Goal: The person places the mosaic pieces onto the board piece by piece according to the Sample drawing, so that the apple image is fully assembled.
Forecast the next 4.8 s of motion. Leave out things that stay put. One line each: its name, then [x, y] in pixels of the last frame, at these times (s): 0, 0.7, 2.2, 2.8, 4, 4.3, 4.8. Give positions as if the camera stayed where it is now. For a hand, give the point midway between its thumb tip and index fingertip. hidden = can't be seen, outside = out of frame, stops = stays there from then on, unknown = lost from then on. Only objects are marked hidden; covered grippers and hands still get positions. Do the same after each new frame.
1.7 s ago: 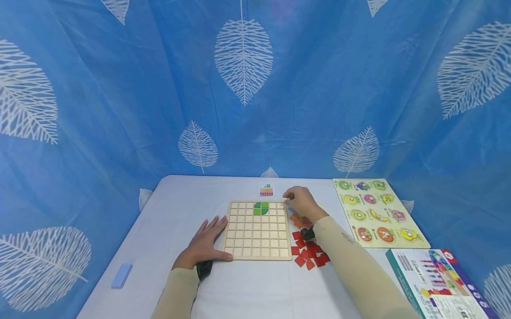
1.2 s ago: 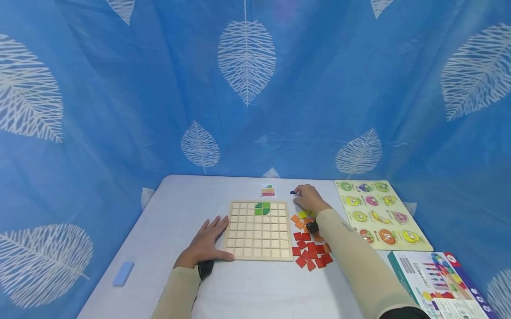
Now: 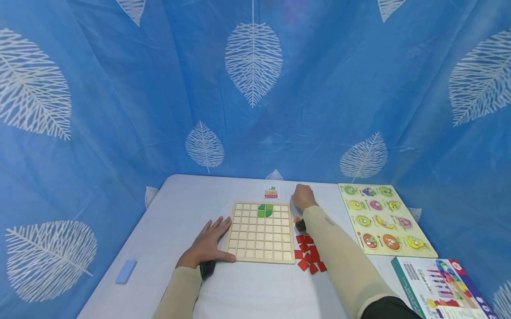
dark blue quarter-circle tile: hidden [267, 202] [252, 212] stops
right hand: [298, 195] [268, 204] [251, 215] [251, 214] [297, 199] [304, 208] [304, 219]

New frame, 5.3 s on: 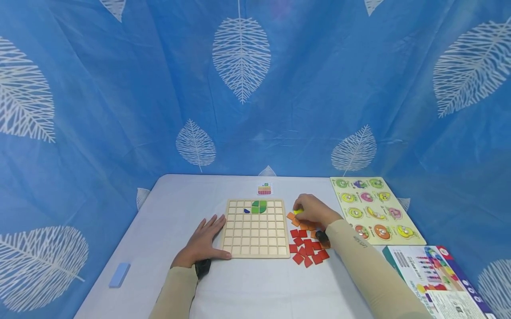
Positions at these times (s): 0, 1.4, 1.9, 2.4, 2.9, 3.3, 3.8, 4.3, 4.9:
yellow square tile: [298, 212] [259, 211] [239, 216] [229, 218] stops
right hand: [296, 215] [259, 214] [239, 218] [230, 217] [232, 219] [231, 220] [249, 200] [303, 200] [312, 215]

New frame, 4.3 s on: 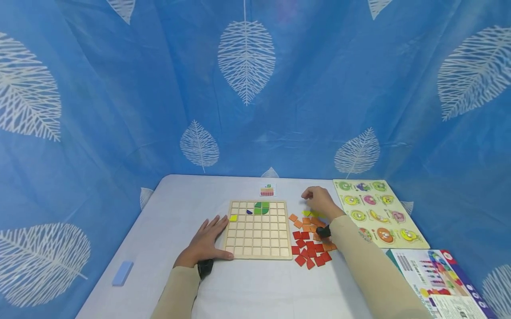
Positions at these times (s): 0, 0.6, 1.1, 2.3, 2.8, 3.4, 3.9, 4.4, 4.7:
yellow square tile: [315, 214] [314, 213] [315, 214] [273, 215] [250, 220] [240, 219] stops
right hand: [306, 202] [315, 216] [314, 217] [273, 218] [250, 222] [240, 222] [245, 216] [295, 203] [310, 207]

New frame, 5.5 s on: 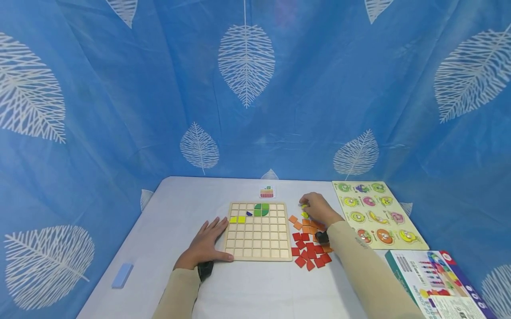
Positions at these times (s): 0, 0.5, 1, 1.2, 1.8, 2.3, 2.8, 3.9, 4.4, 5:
yellow square tile: [304, 206] [282, 208] [255, 219] [248, 220] stops
yellow square tile: [305, 215] [305, 215] [305, 215] [305, 215] [305, 215] [305, 215] hidden [304, 214] [300, 212] [278, 211]
right hand: [303, 207] [282, 209] [254, 217] [250, 221] [248, 222] [255, 218] [298, 202] [302, 217] [299, 214] [277, 212]

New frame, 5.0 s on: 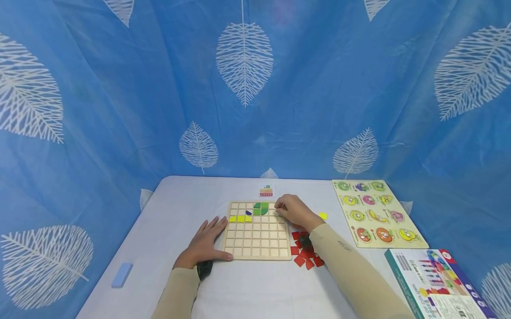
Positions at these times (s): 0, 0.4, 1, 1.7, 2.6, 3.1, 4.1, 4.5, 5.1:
yellow square tile: [277, 210] [260, 215] [256, 218] stops
yellow square tile: [323, 216] [323, 216] [323, 216] [323, 216] [323, 216] [323, 216] [323, 217] [322, 217] [312, 214]
right hand: [277, 211] [258, 220] [254, 222] [255, 221] [258, 218] [283, 201] [323, 221] [321, 221] [313, 217]

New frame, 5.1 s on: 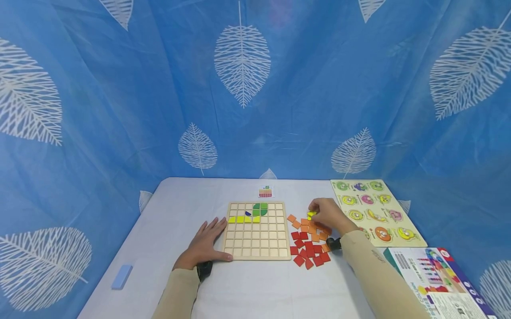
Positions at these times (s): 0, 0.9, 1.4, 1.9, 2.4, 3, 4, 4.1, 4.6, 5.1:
yellow square tile: [311, 214] [267, 221] stops
yellow square tile: [310, 218] [310, 218] [310, 218] [310, 218] [310, 218] [312, 218] [317, 216] [317, 215] [298, 215] [276, 216]
right hand: [312, 216] [268, 224] [265, 222] [271, 213] [307, 214] [313, 220] [318, 216] [317, 215] [298, 213] [277, 214]

